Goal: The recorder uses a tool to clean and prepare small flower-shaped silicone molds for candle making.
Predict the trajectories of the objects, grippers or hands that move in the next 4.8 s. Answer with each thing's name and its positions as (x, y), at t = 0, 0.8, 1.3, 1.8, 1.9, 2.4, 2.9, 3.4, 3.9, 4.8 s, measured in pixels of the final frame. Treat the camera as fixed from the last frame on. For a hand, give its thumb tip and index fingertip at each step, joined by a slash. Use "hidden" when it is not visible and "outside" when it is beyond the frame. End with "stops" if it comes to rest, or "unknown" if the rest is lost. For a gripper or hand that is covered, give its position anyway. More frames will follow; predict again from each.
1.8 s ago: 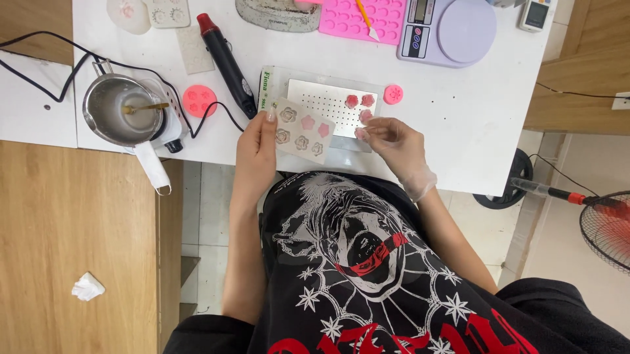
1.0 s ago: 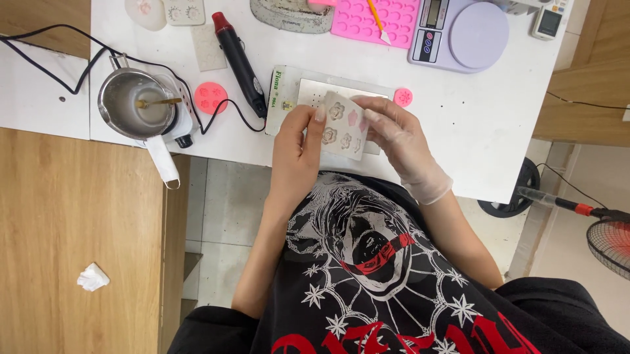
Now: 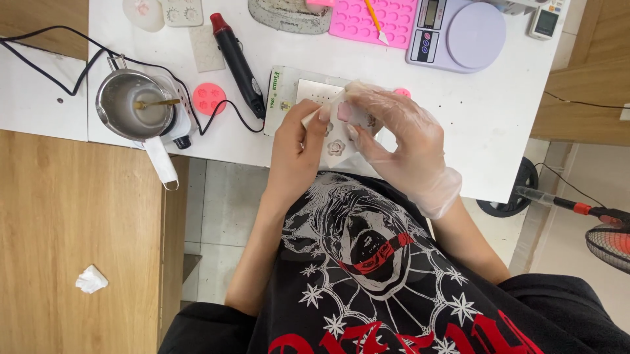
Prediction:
white six-cavity flower silicone mold: (340, 136) (344, 151) (344, 151) (332, 108) (320, 106) (319, 112) (314, 118) (297, 124) (297, 120) (333, 118)
pink wax flower: (345, 112) (358, 129) (363, 129) (391, 145) (391, 145) (391, 145) (502, 131) (476, 130) (374, 116) hidden
pink wax flower: hidden hidden hidden (340, 85) (326, 86) (323, 92) (318, 95) (298, 103) (302, 99) (332, 93)
left hand: (324, 115)/(326, 114) (345, 133)/(343, 127) (344, 134)/(346, 128) (305, 101)/(314, 105) (295, 101)/(302, 101) (291, 104)/(305, 106) (282, 109)/(297, 120) (265, 124)/(280, 122) (269, 120)/(282, 116) (306, 125)/(316, 129)
right hand: (355, 127)/(359, 90) (363, 140)/(359, 105) (366, 133)/(364, 108) (385, 91)/(386, 72) (407, 80)/(406, 65) (493, 168)/(506, 159) (458, 144)/(471, 140) (455, 139)/(466, 139) (372, 128)/(376, 117) (371, 91)/(354, 87)

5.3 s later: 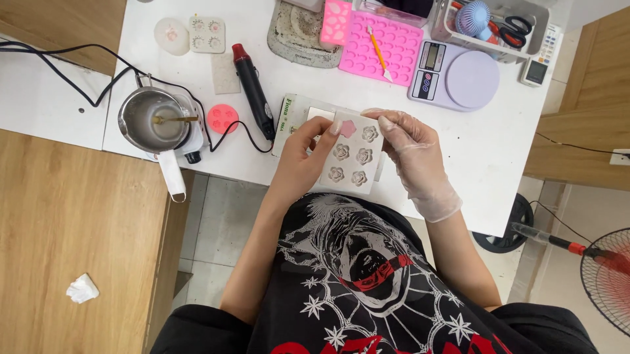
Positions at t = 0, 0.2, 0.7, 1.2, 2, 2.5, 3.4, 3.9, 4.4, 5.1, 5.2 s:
white six-cavity flower silicone mold: (352, 153) (353, 152) (345, 151) (344, 163) (345, 157) (326, 150) (317, 144) (331, 143) (342, 134) (331, 124) (337, 122)
pink wax flower: (348, 128) (348, 127) (347, 129) (354, 134) (362, 133) (374, 115) hidden hidden hidden hidden hidden
left hand: (338, 127)/(342, 136) (337, 125)/(340, 132) (335, 127)/(339, 133) (344, 134)/(342, 137) (341, 130)/(337, 136) (313, 126)/(317, 139) (288, 123)/(305, 133) (302, 123)/(318, 137) (286, 127)/(292, 133) (281, 158)/(285, 165) (281, 156)/(285, 163)
right hand: (384, 122)/(369, 117) (386, 121)/(371, 117) (361, 141)/(363, 117) (358, 146)/(358, 116) (369, 140)/(366, 121) (382, 111)/(377, 104) (350, 135)/(345, 123) (369, 131)/(349, 128) (364, 135)/(358, 129) (348, 128)/(347, 123) (350, 127)/(351, 121)

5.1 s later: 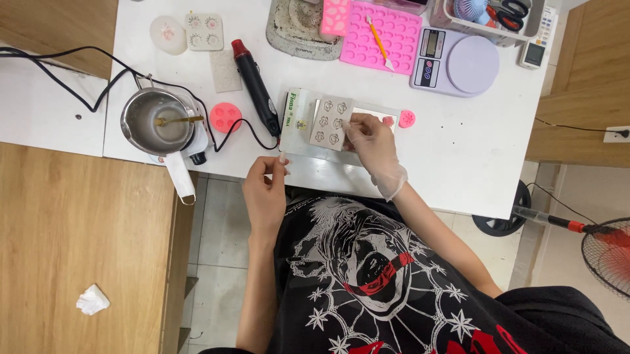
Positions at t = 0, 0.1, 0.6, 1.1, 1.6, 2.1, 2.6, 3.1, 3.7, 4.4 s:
white six-cavity flower silicone mold: (331, 123) (335, 121) (389, 135) stops
yellow sculpting tool with white tips: (379, 42) (379, 42) (379, 42) (379, 42) (379, 42) (379, 42) (375, 27) (431, 5) (476, 141) (457, 155)
left hand: (281, 159)/(285, 165) (281, 157)/(285, 164) (308, 148)/(315, 161) (328, 146)/(333, 156) (312, 149)/(318, 156) (307, 152)/(304, 168) (295, 163)/(295, 162) (310, 152)/(310, 147) (379, 161)/(366, 133) (384, 161)/(380, 121)
right hand: (347, 125)/(346, 120) (350, 124)/(350, 118) (501, 123)/(503, 117) (443, 148)/(462, 127) (401, 157)/(423, 111) (413, 80)/(418, 71) (372, 53)/(382, 49) (417, 29)/(424, 25) (433, 152)/(428, 154) (415, 159)/(413, 158)

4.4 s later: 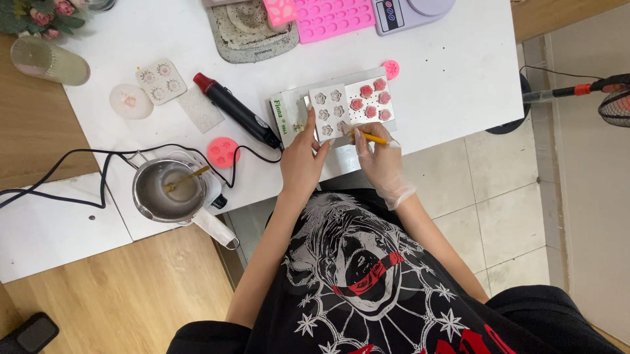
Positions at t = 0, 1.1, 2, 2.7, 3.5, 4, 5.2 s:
yellow sculpting tool with white tips: (372, 138) (381, 138) (388, 135) (386, 146) (401, 136) (403, 139) (407, 140)
left hand: (331, 144)/(308, 107) (328, 145)/(306, 109) (329, 143)/(306, 108) (329, 144)/(307, 108) (328, 143)/(306, 108) (374, 138)/(350, 92) (370, 123)/(338, 82)
right hand: (357, 133)/(357, 131) (361, 135)/(357, 135) (374, 128)/(365, 125) (379, 133)/(367, 129) (398, 128)/(394, 121) stops

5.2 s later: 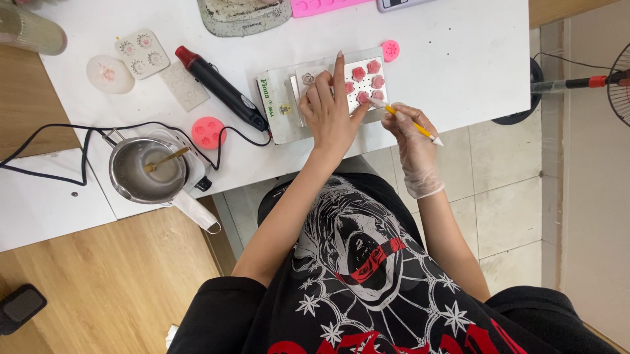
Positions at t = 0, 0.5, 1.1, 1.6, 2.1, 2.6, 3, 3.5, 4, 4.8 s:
yellow sculpting tool with white tips: (407, 121) (412, 112) (391, 112) (391, 97) (411, 109) (405, 121) (406, 122) (407, 123) (412, 123) (398, 119)
left hand: (370, 104)/(338, 58) (370, 108)/(338, 59) (325, 134)/(276, 93) (325, 135)/(289, 99) (347, 131)/(324, 89) (363, 114)/(361, 89) (362, 107)/(360, 93) stops
right hand: (402, 113)/(396, 108) (413, 102)/(400, 104) (379, 105)/(376, 102) (378, 89)/(373, 94) (403, 102)/(399, 102) (394, 115)/(393, 109) (394, 116)/(393, 109) (394, 117)/(394, 109) (403, 116)/(399, 114) (396, 111)/(387, 116)

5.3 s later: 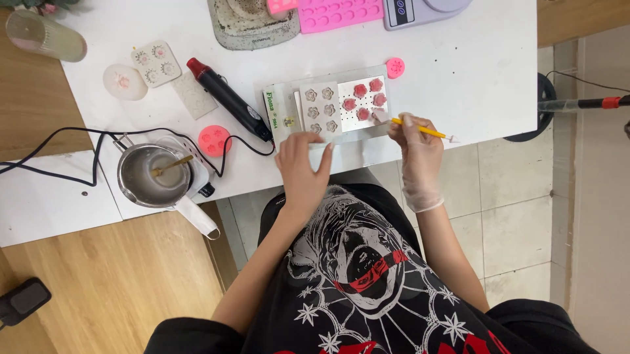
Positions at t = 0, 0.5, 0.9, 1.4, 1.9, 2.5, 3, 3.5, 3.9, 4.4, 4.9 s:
yellow sculpting tool with white tips: (416, 127) (367, 100) (350, 101) (350, 101) (357, 98) (360, 102) (375, 96) (366, 108) (361, 115) (228, 205) (226, 208)
left hand: (331, 147)/(319, 141) (304, 141)/(286, 130) (308, 118)/(293, 111) (314, 120)/(304, 90) (317, 119)/(309, 91) (320, 121)/(302, 88) (321, 117)/(302, 84) (320, 80)/(309, 82) (280, 89)/(275, 101) (203, 219)/(209, 211) (214, 201)/(240, 197)
right hand: (410, 118)/(403, 117) (348, 99)/(347, 94) (335, 103)/(332, 94) (334, 99)/(337, 95) (340, 95)/(344, 94) (342, 97)/(346, 101) (360, 90)/(355, 96) (350, 102)/(349, 106) (345, 108)/(341, 106) (216, 204)/(200, 196) (222, 207)/(200, 199)

